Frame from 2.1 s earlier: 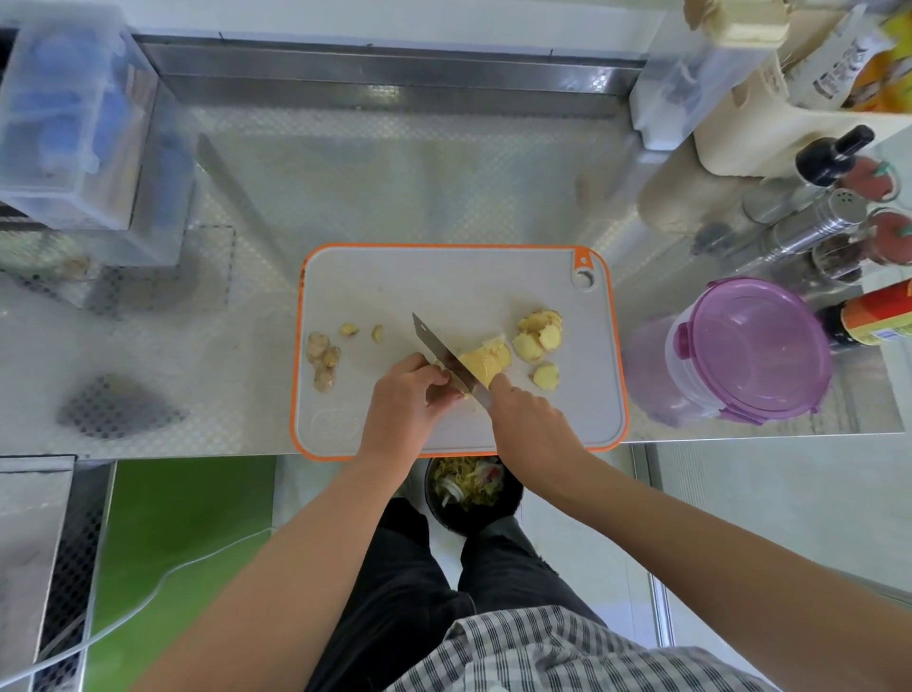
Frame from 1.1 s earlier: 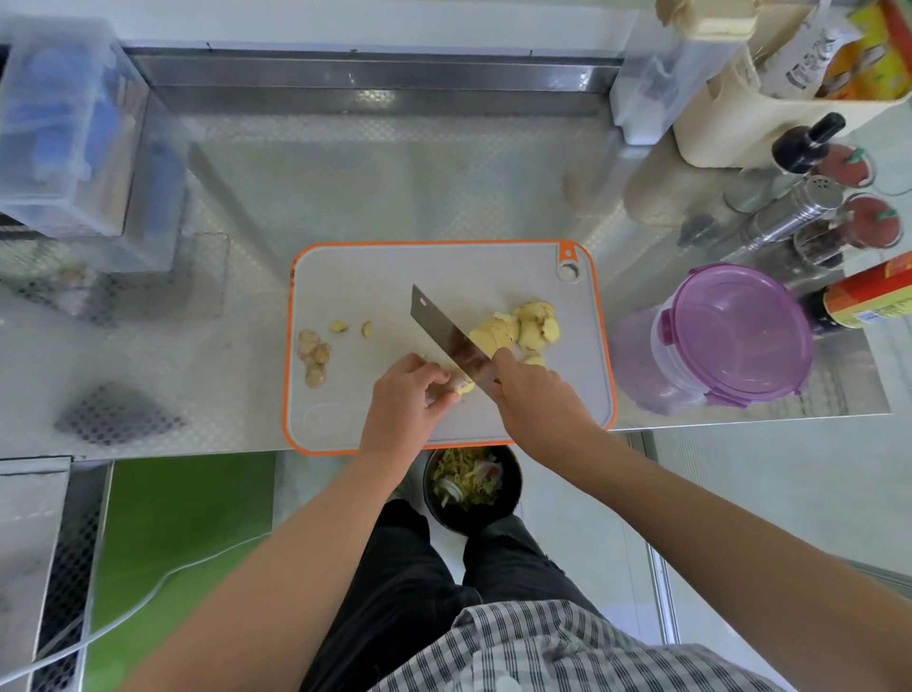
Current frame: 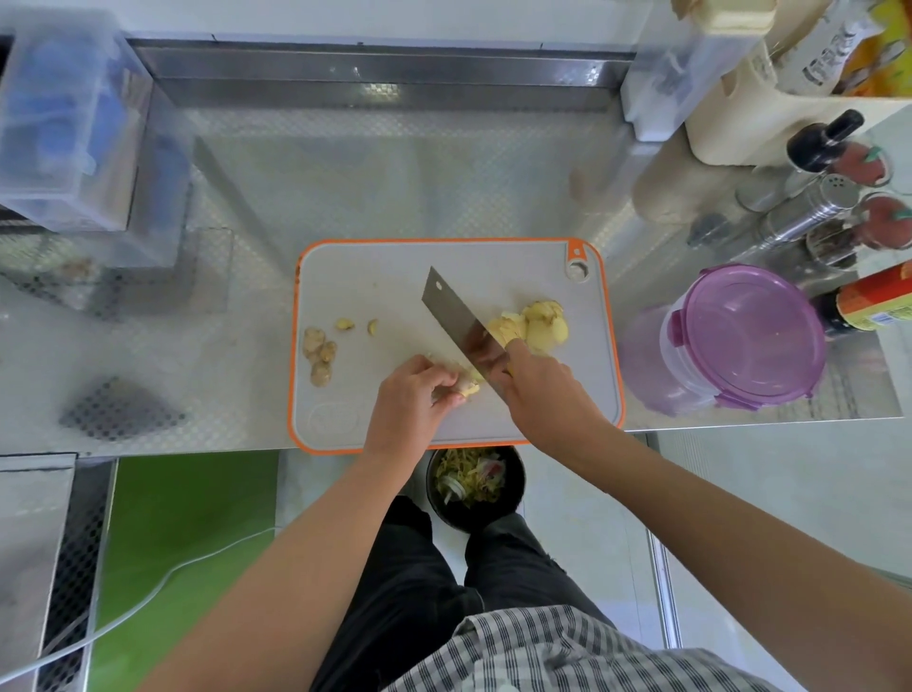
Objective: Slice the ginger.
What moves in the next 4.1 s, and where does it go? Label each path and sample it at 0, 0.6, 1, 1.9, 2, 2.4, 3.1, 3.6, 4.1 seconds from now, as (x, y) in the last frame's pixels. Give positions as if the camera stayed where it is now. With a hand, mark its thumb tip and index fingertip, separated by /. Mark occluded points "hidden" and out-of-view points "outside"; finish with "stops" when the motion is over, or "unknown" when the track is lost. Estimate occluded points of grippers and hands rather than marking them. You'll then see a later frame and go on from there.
steel kitchen knife: (469, 331) (465, 351) (477, 366) (461, 342) (462, 343) (464, 351) (454, 350) (474, 324) (462, 350)
right hand: (504, 371)/(513, 372) (524, 398)/(506, 384) (532, 409)/(517, 396) (502, 375)/(501, 375) (499, 379)/(499, 376) (512, 389)/(500, 379) (508, 394)/(492, 384) (495, 362)/(503, 358) (509, 391)/(500, 385)

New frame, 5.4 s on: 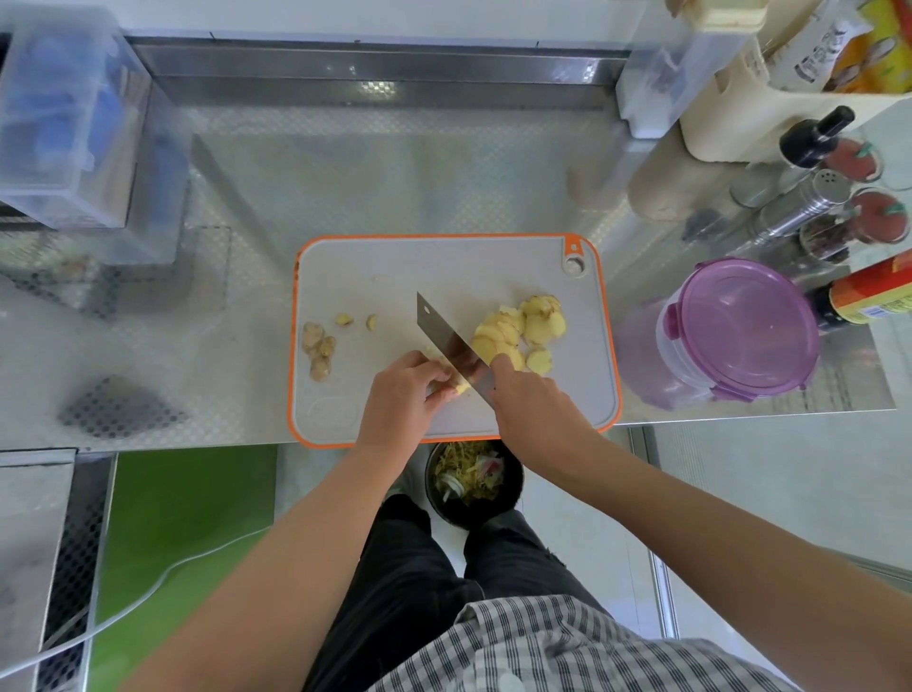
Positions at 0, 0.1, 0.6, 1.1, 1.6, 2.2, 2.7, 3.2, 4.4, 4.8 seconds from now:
steel kitchen knife: (460, 354) (461, 355) (458, 360) (464, 352) (457, 354) (458, 362) (443, 345) (454, 363) (457, 350) (456, 355)
right hand: (516, 395)/(503, 384) (521, 401)/(503, 386) (517, 402)/(495, 386) (491, 386)/(498, 386) (520, 399)/(496, 384) (519, 413)/(496, 388) (491, 392)/(478, 384) (509, 412)/(488, 385) (504, 391)/(499, 385) (511, 399)/(497, 388)

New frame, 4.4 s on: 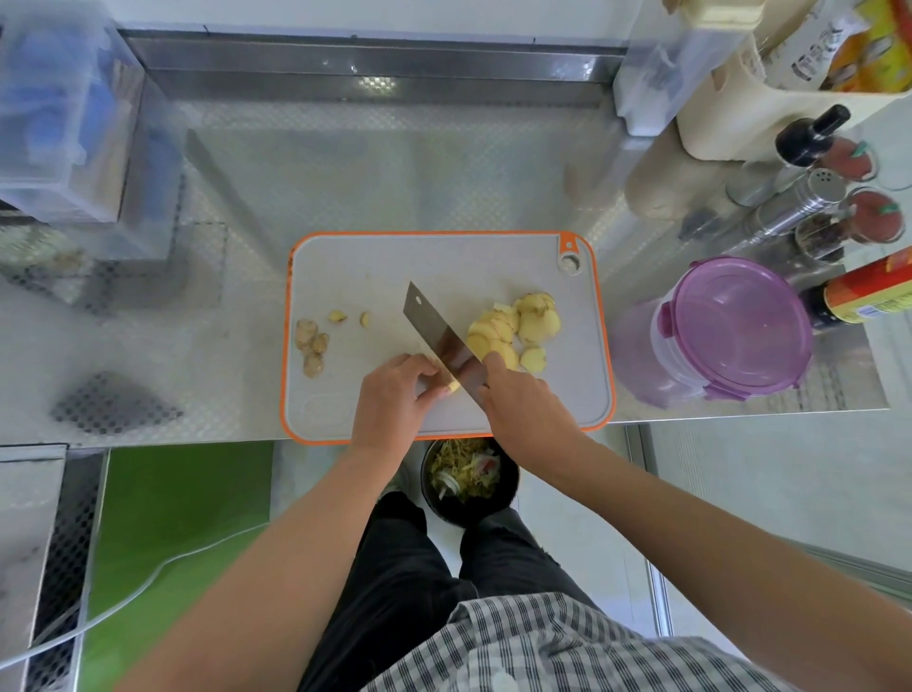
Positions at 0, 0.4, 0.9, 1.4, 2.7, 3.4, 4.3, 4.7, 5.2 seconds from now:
steel kitchen knife: (450, 347) (449, 352) (450, 357) (438, 335) (443, 349) (453, 346) (442, 361) stops
chunk of ginger root: (445, 380) (443, 378) (443, 377) (443, 373) (443, 375) (446, 373) (400, 359) (410, 373) (419, 380)
left hand: (446, 396)/(434, 380) (444, 396)/(432, 384) (441, 396)/(432, 385) (445, 392)/(435, 384) (443, 397)/(435, 391) (444, 390)/(437, 367) (404, 342)/(392, 346) (421, 363)/(413, 364) (422, 364)/(407, 371)
right hand: (496, 388)/(492, 382) (504, 396)/(489, 385) (505, 407)/(488, 394) (465, 366)/(474, 364) (490, 399)/(475, 387) (482, 381)/(490, 382) (481, 394)/(476, 385) (469, 405)/(468, 394) (473, 396)/(472, 394)

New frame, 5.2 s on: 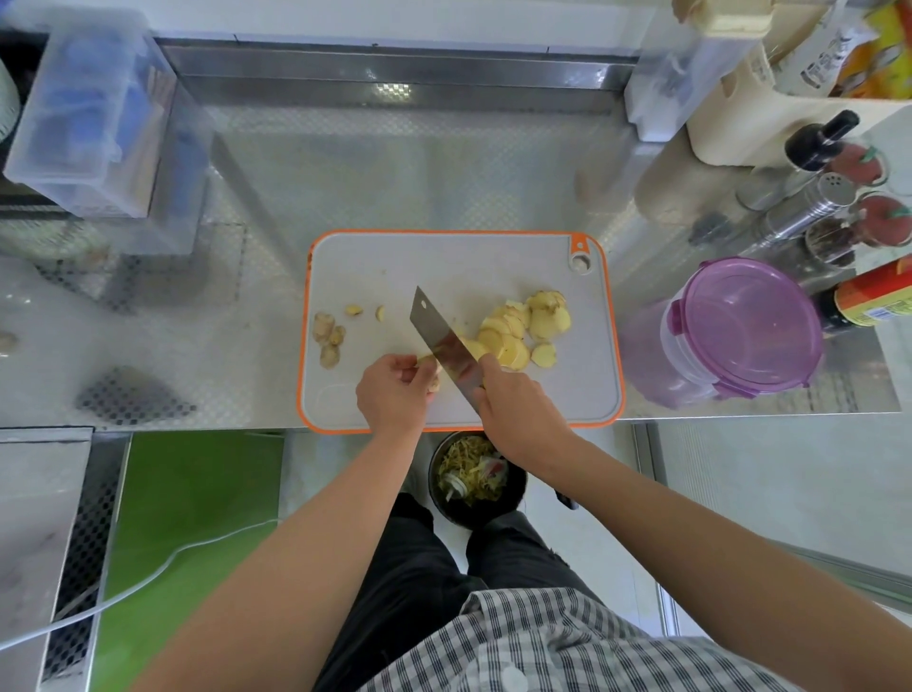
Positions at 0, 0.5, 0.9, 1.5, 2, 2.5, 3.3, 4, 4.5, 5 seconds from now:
steel kitchen knife: (452, 351) (451, 350) (450, 355) (443, 344) (441, 348) (440, 334) (435, 337) (433, 341) (442, 329) (439, 345)
right hand: (485, 387)/(484, 385) (494, 393)/(487, 387) (500, 400)/(484, 381) (468, 378)/(474, 378) (489, 394)/(477, 384) (464, 373)/(470, 374) (472, 384)/(463, 373) (462, 391)/(457, 382) (467, 374)/(473, 372) (481, 388)/(478, 384)

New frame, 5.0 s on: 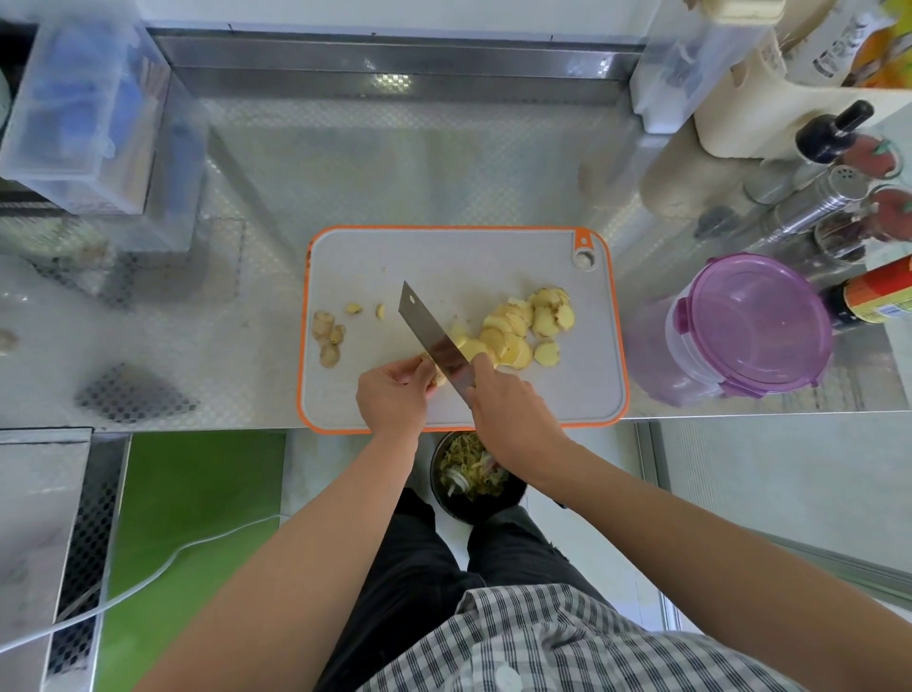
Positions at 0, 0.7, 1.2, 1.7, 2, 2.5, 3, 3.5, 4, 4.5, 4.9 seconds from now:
steel kitchen knife: (440, 345) (439, 352) (432, 346) (434, 350) (428, 325) (432, 337) (440, 343) (442, 351) (439, 352) (431, 344) (440, 327)
right hand: (483, 389)/(480, 384) (488, 401)/(472, 385) (480, 395)/(463, 377) (486, 398)/(467, 384) (453, 364)/(457, 363) (474, 385)/(472, 380) (485, 396)/(470, 379) (487, 405)/(470, 381) (481, 397)/(470, 388) (473, 394)/(461, 383) (463, 370)/(471, 370)

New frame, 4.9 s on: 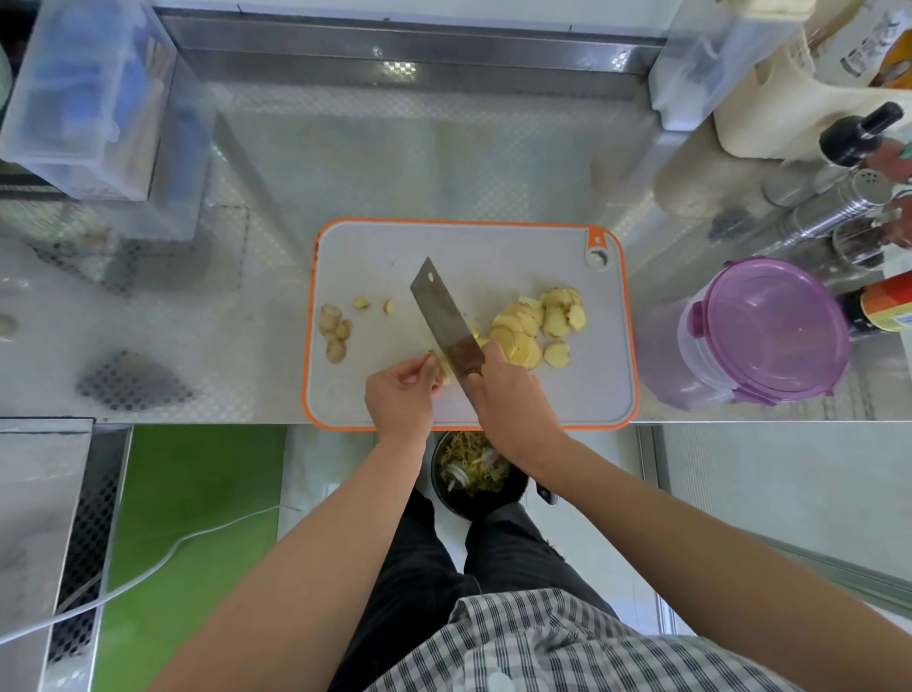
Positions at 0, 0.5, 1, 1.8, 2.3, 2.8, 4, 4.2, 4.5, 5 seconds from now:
steel kitchen knife: (450, 325) (448, 336) (454, 342) (451, 344) (439, 336) (442, 335) (437, 329) (446, 346) (442, 340) (433, 332)
right hand: (473, 370)/(481, 370) (489, 388)/(485, 383) (498, 397)/(489, 387) (489, 398)/(482, 387) (474, 388)/(465, 375) (480, 386)/(475, 379) (466, 379)/(466, 371) (483, 399)/(477, 391) (480, 392)/(470, 381) (468, 385)/(462, 372)

